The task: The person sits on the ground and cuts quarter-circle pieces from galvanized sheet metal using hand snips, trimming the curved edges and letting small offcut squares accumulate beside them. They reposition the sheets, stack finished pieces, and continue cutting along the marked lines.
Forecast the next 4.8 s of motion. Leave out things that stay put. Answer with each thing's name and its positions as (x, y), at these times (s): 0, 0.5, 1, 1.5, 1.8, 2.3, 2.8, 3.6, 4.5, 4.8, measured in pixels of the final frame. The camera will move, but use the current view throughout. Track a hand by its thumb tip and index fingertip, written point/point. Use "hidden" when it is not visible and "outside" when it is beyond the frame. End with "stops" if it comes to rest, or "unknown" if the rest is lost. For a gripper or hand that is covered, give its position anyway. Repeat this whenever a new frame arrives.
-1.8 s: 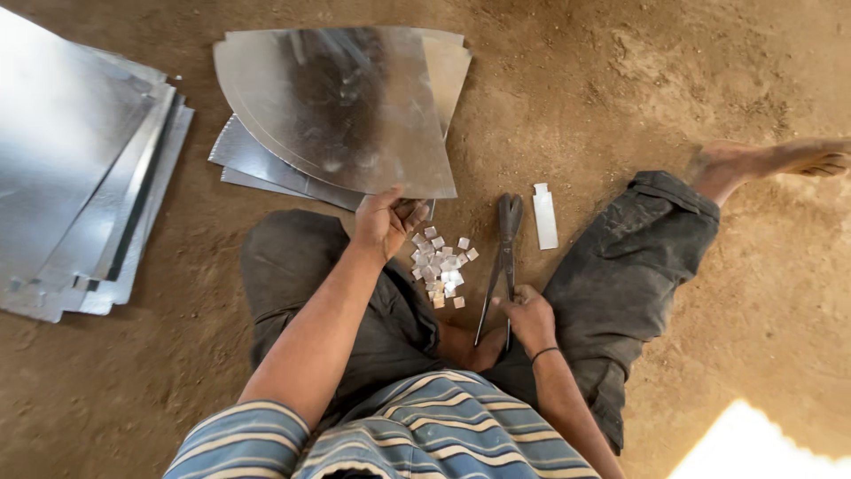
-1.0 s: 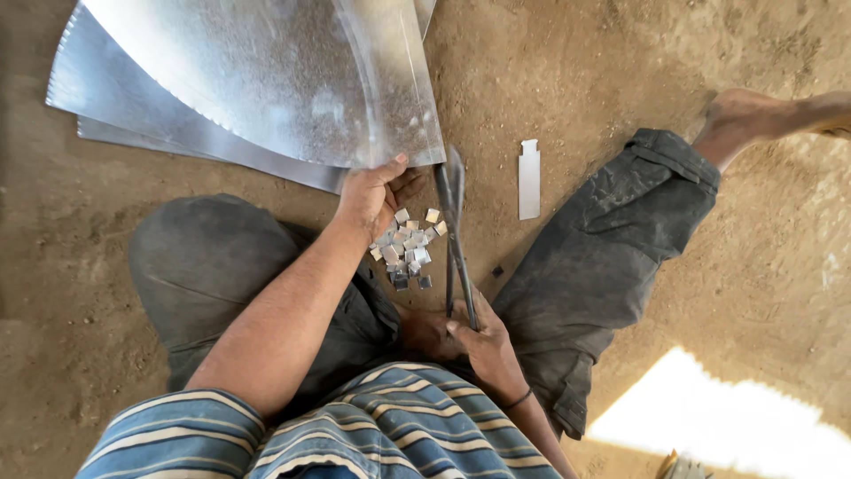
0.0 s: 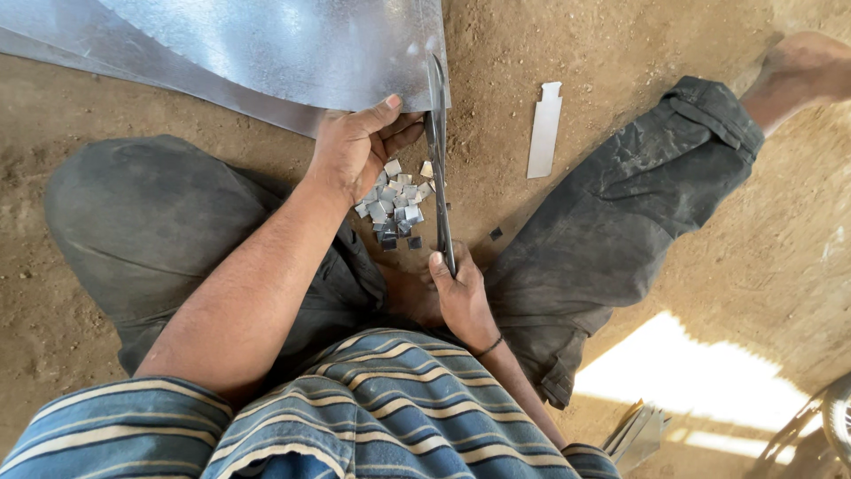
metal hand snips: (439, 153) (437, 148) (438, 151) (433, 191) (396, 135) (371, 106) (371, 108) (375, 103) stops
quarter-circle metal sheet with scribed arc: (306, 47) (314, 57) (311, 55) (349, 9) outside (346, 30) (333, 43) hidden hidden (376, 5)
left hand: (395, 99)/(400, 100) (396, 100)/(404, 100) (398, 98)/(400, 93) (311, 36)/(319, 35) (311, 33)/(315, 32) (314, 43)/(319, 48) (313, 45)/(319, 51) (320, 47)/(334, 60) (321, 29)/(330, 53) outside/(308, 19)
right hand: (434, 254)/(433, 256) (426, 252)/(432, 263) (433, 266)/(437, 257) (449, 289)/(451, 272) (432, 232)/(430, 218) (413, 202)/(413, 157) (409, 203)/(409, 151) (408, 188)/(418, 193) (402, 186)/(411, 191) (404, 203)/(409, 180)

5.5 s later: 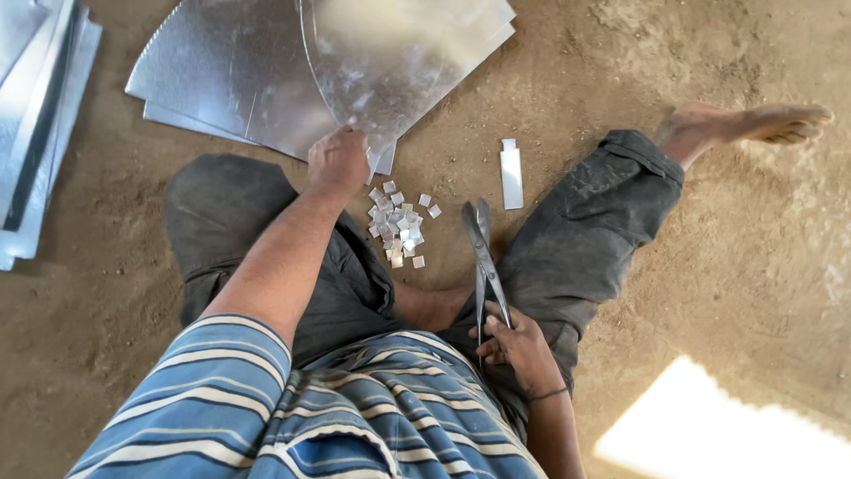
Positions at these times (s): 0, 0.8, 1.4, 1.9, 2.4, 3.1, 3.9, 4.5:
metal hand snips: (484, 263) (479, 252) (475, 246) (474, 248) (462, 238) stops
quarter-circle metal sheet with scribed arc: (392, 60) (394, 35) outside outside outside stops
quarter-circle metal sheet with serrated edge: (233, 73) (233, 73) (233, 73) (233, 73) (233, 73) (217, 217) (186, 206) (178, 220)
small notched metal template strip: (511, 174) (511, 174) (511, 174) (511, 174) (511, 174) (508, 177) (378, 280) (343, 282)
left hand: (361, 151)/(363, 138) (383, 144)/(358, 152) outside/(234, 10) outside (324, 144)/(332, 154) (309, 280)/(322, 274) (319, 273)/(338, 266) (324, 278)/(343, 269)
right hand: (490, 317)/(481, 303) (486, 301)/(476, 293) (469, 266)/(467, 265) (467, 286)/(478, 294) (510, 182)/(519, 184) (497, 188)/(522, 185) (388, 280)/(380, 275) (355, 287)/(345, 275)

